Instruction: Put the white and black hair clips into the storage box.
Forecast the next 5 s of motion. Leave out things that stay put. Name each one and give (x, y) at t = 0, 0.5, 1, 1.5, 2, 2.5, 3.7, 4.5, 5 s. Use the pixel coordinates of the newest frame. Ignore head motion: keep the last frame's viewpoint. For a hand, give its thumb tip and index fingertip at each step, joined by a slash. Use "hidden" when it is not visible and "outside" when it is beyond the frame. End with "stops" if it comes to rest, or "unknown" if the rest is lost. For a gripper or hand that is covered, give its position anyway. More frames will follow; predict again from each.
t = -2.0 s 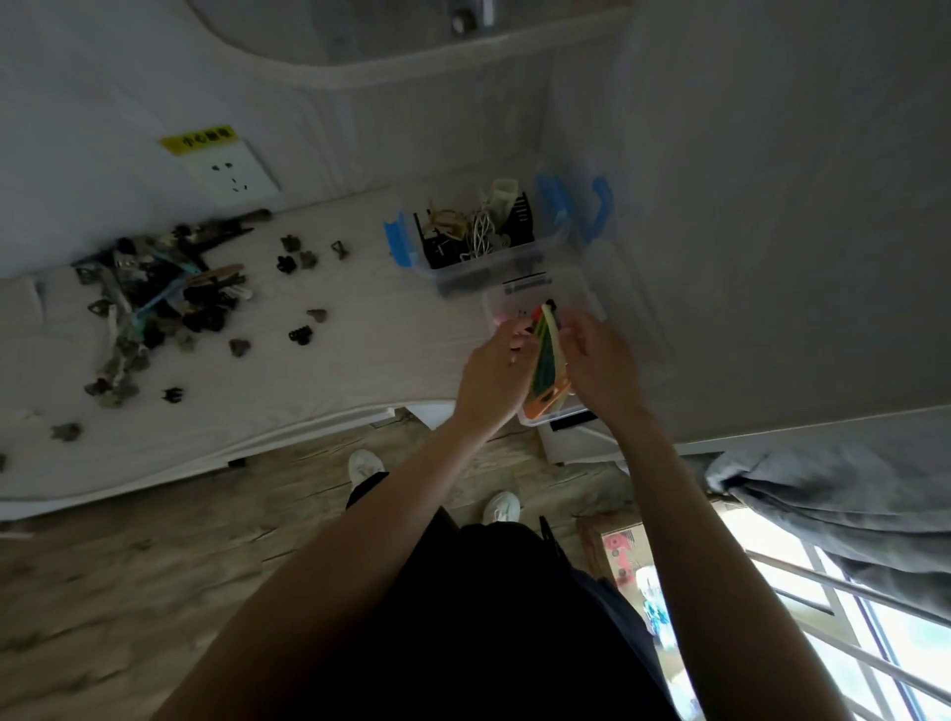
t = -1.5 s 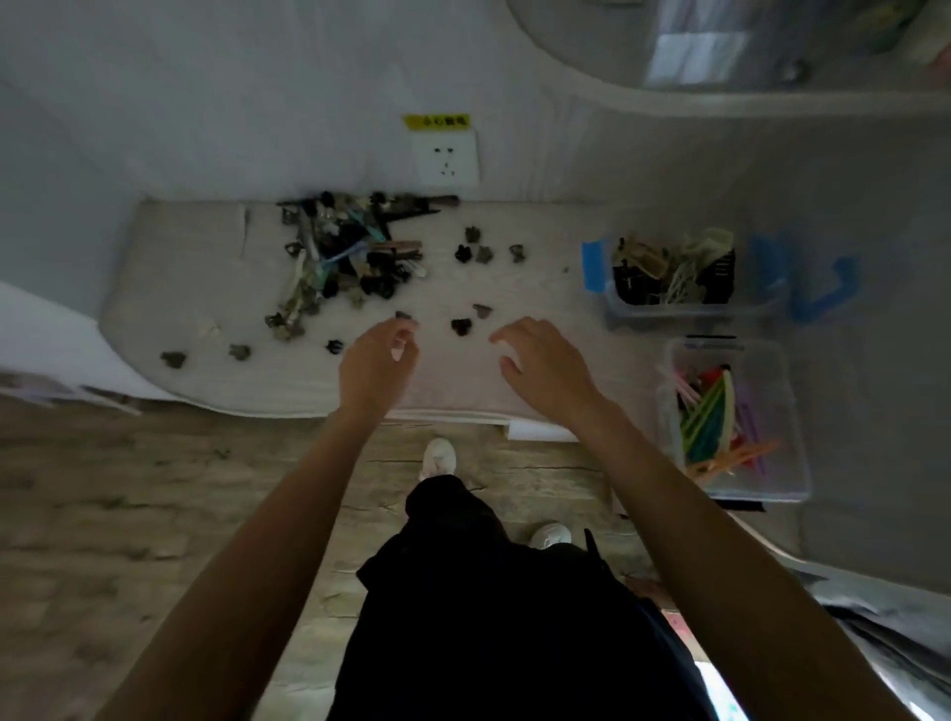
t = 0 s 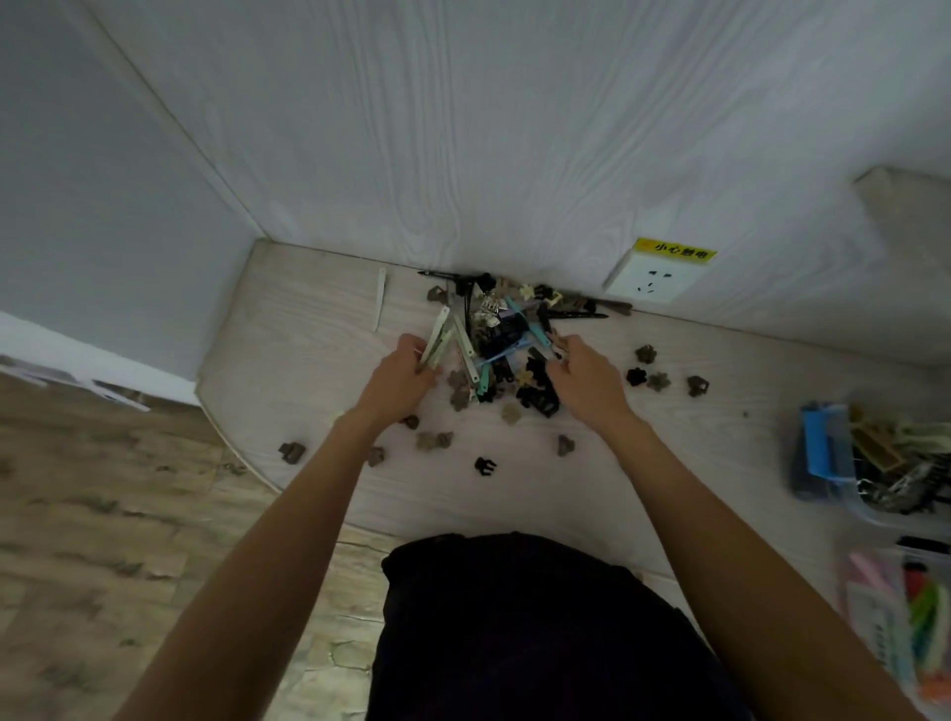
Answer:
bunch of cream-white long hair clips: (437, 336) (441, 326) (391, 280) (384, 290) (331, 340) (305, 367) (727, 471) outside (934, 630)
bunch of black, white and teal hair clips: hidden (547, 371) (545, 325) (564, 355) (509, 338) (511, 346) outside hidden hidden
left hand: (434, 366)/(427, 354) (433, 336)/(435, 342) (394, 297)/(396, 309) (386, 297)/(366, 301) (352, 352)/(318, 355) (336, 371)/(300, 390) (737, 495)/(746, 522) outside/(947, 614) (725, 524)/(723, 516)
right hand: (553, 358)/(559, 354) (551, 374)/(565, 377) (538, 326)/(559, 327) (557, 363)/(573, 367) (507, 347)/(513, 330) (507, 353)/(527, 330) (916, 612)/(904, 640) outside (810, 566)/(791, 538)

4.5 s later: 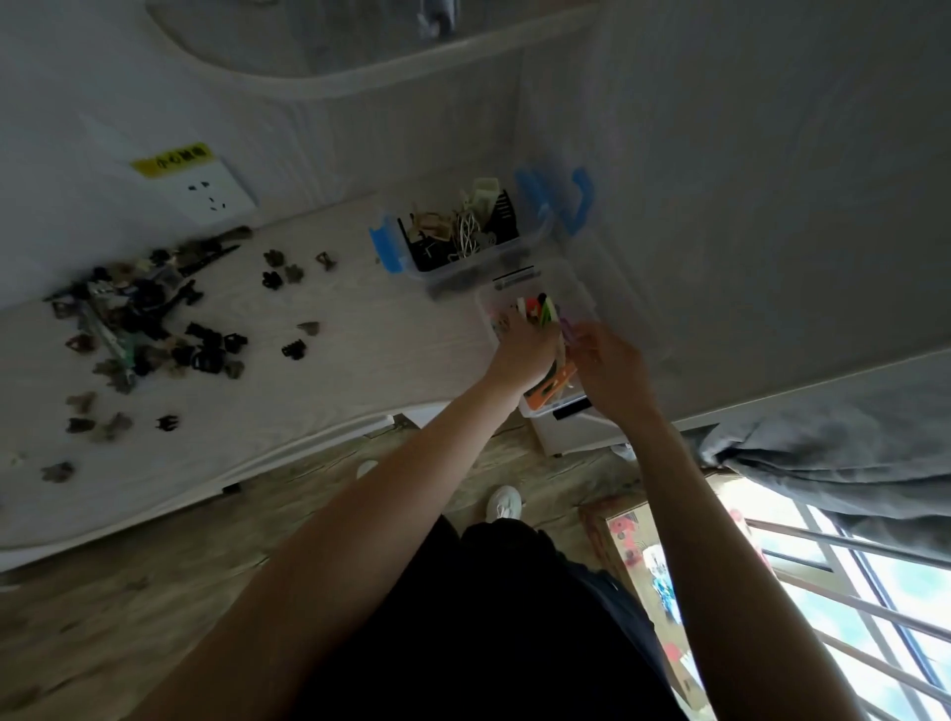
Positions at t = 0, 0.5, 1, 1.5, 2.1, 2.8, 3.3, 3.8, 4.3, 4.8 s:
bunch of white and clear long hair clips: hidden hidden (106, 327) (106, 327) (109, 343) (79, 327) (89, 327) (89, 326) (58, 333) (84, 354)
bunch of black and green long hair clips: hidden hidden hidden (196, 311) (183, 301) (144, 317) (154, 307) (155, 316) (120, 350) (114, 311)
left hand: (552, 323)/(531, 315) (306, 345)/(314, 341) (93, 344)/(85, 354) (119, 348)/(95, 340) (114, 354)/(96, 349) (77, 322)/(77, 337) (84, 338)/(75, 339) (79, 330)/(70, 334) (33, 336)/(46, 348) (86, 359)/(71, 362)
right hand: (578, 340)/(568, 338) (385, 337)/(374, 326) (161, 313)/(153, 295) (196, 310)/(207, 303) (176, 313)/(195, 301) (137, 319)/(161, 306) (159, 310)/(168, 304) (148, 316)/(164, 312) (129, 332)/(117, 338) (119, 324)/(119, 302)

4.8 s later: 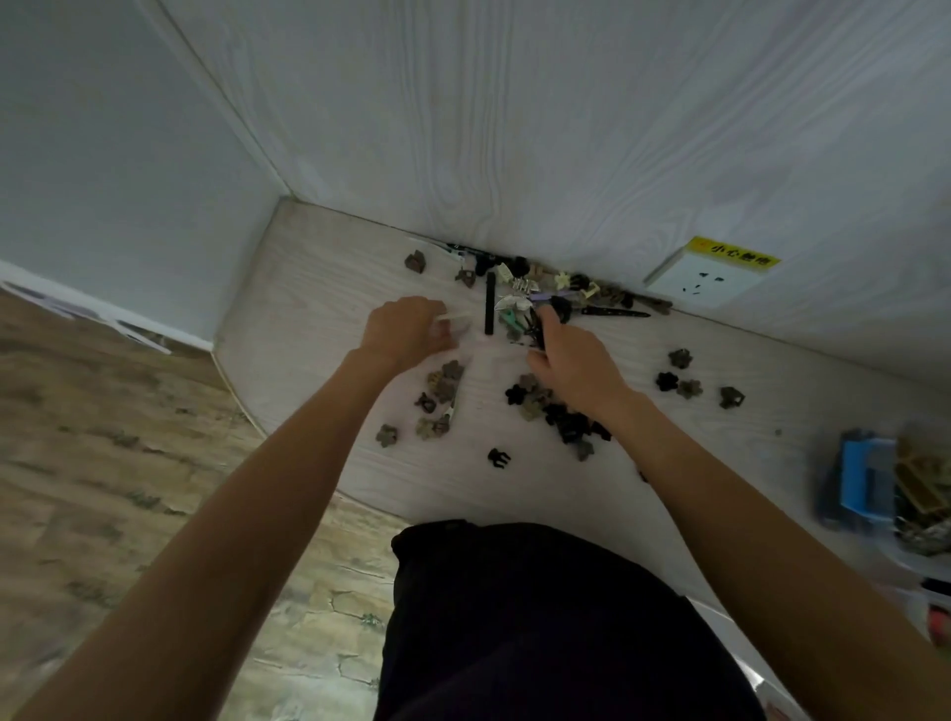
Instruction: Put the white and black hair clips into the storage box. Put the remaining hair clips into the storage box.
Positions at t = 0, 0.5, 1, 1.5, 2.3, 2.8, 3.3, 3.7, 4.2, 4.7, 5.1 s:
bunch of white and clear long hair clips: (450, 321) (445, 362) (464, 372) (456, 348) (452, 251) (495, 290) (792, 545) (943, 667) outside hidden hidden
bunch of black and green long hair clips: (528, 326) (478, 282) (513, 355) (574, 311) (609, 330) (657, 374) outside (892, 651) (924, 672) stops
left hand: (458, 337)/(437, 323) (454, 380)/(429, 380) (461, 389)/(439, 381) (459, 364)/(444, 379) (449, 251)/(434, 239) (506, 296)/(502, 318) (814, 573)/(797, 594) outside outside (834, 634)/(828, 610) (518, 423)/(520, 388)
right hand: (528, 346)/(533, 316) (499, 297)/(496, 310) (524, 365)/(536, 357) (562, 330)/(581, 332) (603, 340)/(621, 328) (657, 356)/(650, 378) outside outside/(948, 669) outside outside/(947, 670) (669, 438)/(667, 396)

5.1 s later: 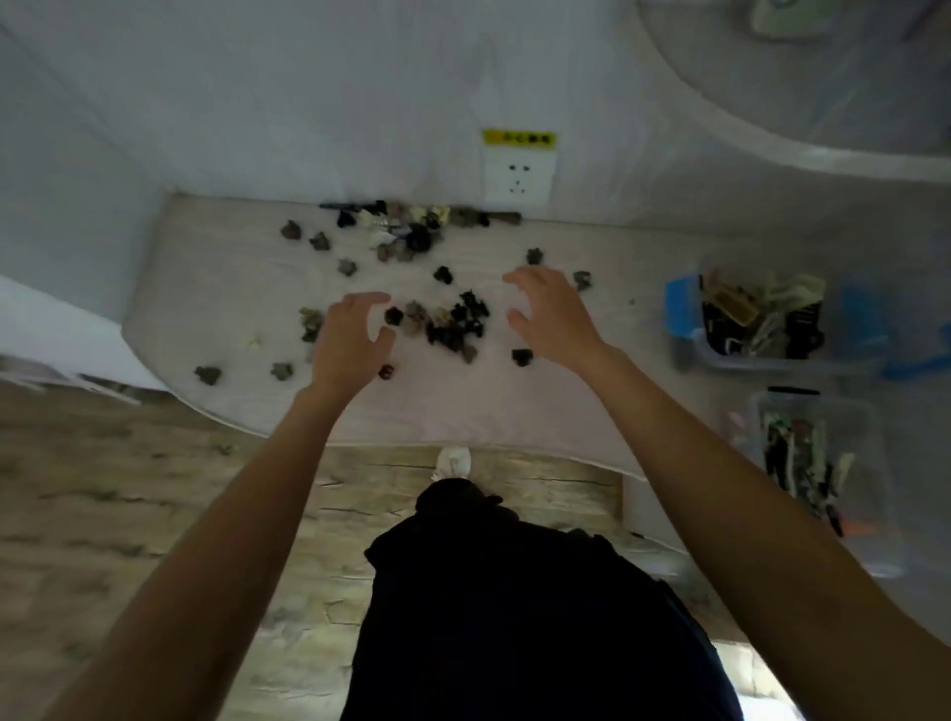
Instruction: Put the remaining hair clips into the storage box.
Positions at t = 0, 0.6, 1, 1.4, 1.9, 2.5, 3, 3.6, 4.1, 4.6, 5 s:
black long hair clip: (345, 207) (354, 236) (360, 256) (358, 247) (403, 258) (399, 275) (432, 309) (506, 318) (801, 478) hidden hidden
lilac hair clip: hidden (405, 230) (407, 231) (423, 266) (447, 287) (466, 251) (484, 260) (606, 338) (854, 478) hidden hidden
brown long hair clip: (504, 217) (504, 217) (504, 217) (504, 217) (504, 217) (484, 230) (498, 261) (592, 361) (827, 456) hidden hidden
left hand: (385, 328)/(384, 299) (355, 231)/(359, 204) (352, 254)/(350, 243) (348, 246)/(351, 241) (406, 263)/(404, 250) (392, 267)/(399, 259) (444, 312)/(438, 293) (493, 315)/(503, 306) (807, 479)/(810, 472) (748, 408)/(747, 404) (411, 413)/(385, 385)
right hand: (512, 308)/(507, 276) (420, 259)/(420, 227) (427, 251)/(422, 245) (426, 267)/(428, 256) (455, 283)/(464, 281) (470, 249)/(482, 254) (484, 253)/(501, 261) (591, 343)/(597, 346) (843, 473)/(836, 460) (836, 468)/(823, 457) (541, 415)/(553, 359)

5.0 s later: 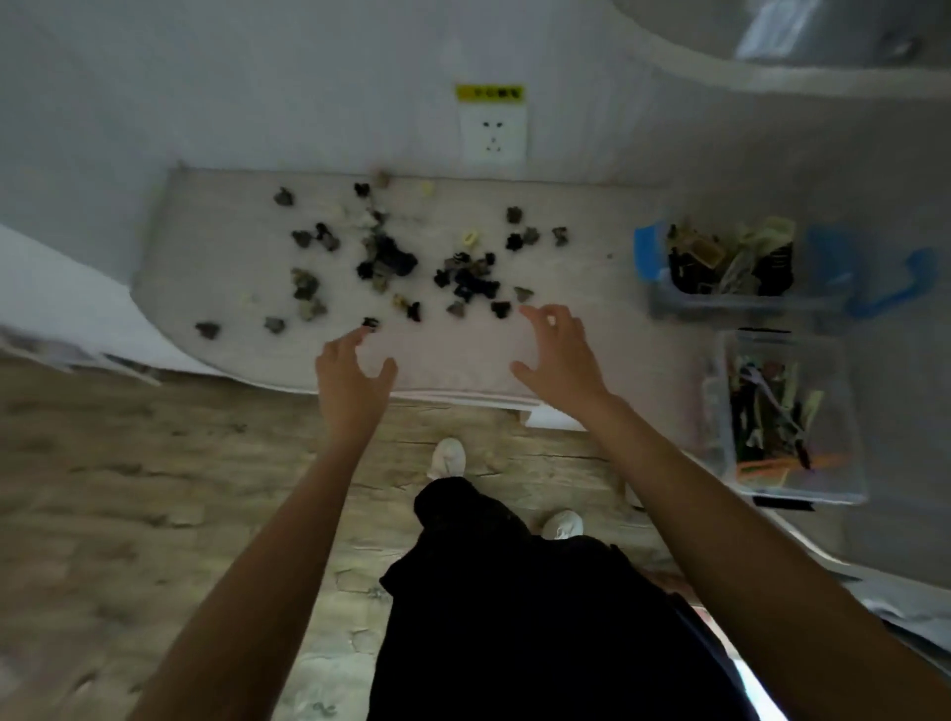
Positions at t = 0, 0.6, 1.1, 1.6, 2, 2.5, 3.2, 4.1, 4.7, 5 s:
handful of small black and brown claw clips: hidden hidden (374, 280) (374, 280) (377, 294) (372, 279) (527, 245) (724, 244) (703, 234) hidden
left hand: (390, 359)/(366, 333) (293, 307)/(258, 291) (361, 277)/(358, 256) (333, 263)/(314, 246) (385, 320)/(365, 276) (379, 298)/(379, 265) (526, 272)/(530, 230) (685, 265)/(721, 209) (358, 280)/(318, 225) (345, 294)/(317, 220)
right hand: (512, 358)/(525, 306) (416, 292)/(438, 256) (523, 238)/(550, 215) (402, 256)/(420, 228) (388, 322)/(412, 274) (379, 296)/(392, 266) (529, 261)/(549, 225) (757, 231)/(748, 206) (449, 284)/(451, 214) (432, 284)/(437, 226)

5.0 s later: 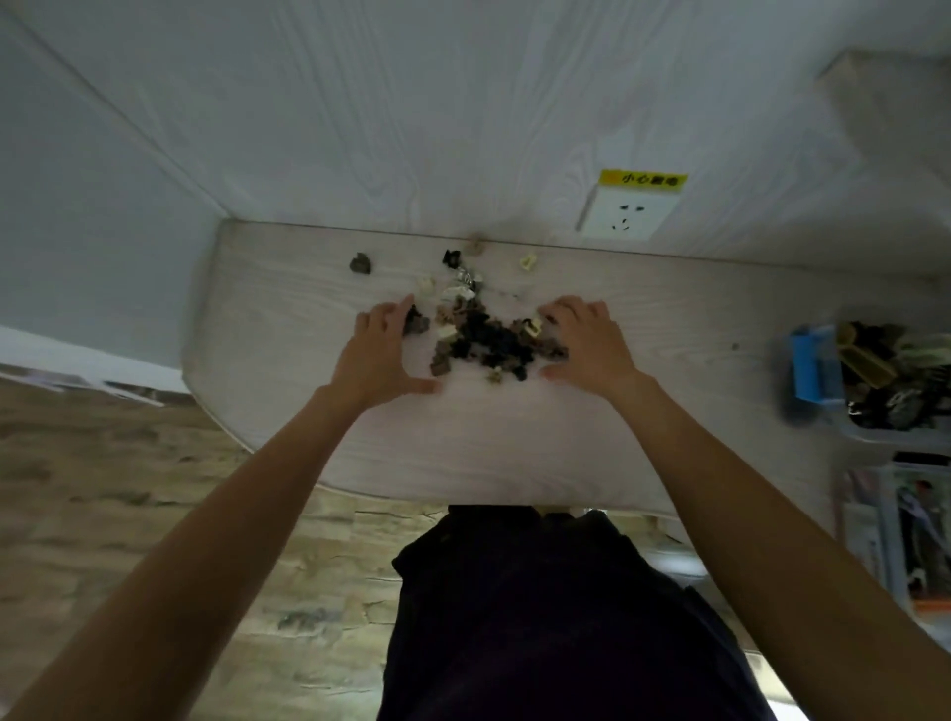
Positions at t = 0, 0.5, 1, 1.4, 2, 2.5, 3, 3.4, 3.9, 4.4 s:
handful of small brown and black claw clips: (490, 349) (486, 363) (504, 362) (580, 357) (934, 398) (907, 373) (907, 373) hidden hidden hidden
handful of small black, brown and cream claw clips: hidden (480, 306) (480, 306) (480, 306) (480, 306) (480, 306) (480, 306) (480, 306) (461, 313) (462, 318)
left hand: (443, 387)/(406, 296) (477, 384)/(466, 337) (500, 372)/(500, 341) (571, 357)/(579, 336) (908, 428)/(920, 390) (826, 391)/(815, 389) (432, 321)/(382, 280) (441, 286)/(395, 231) (461, 343)/(440, 284) (447, 338)/(446, 296)
right hand: (540, 375)/(543, 305) (487, 388)/(503, 337) (494, 378)/(509, 347) (572, 378)/(587, 341) outside (905, 390)/(884, 369) (551, 312)/(564, 272) (479, 272)/(487, 229) (455, 336)/(454, 275) (478, 344)/(458, 272)

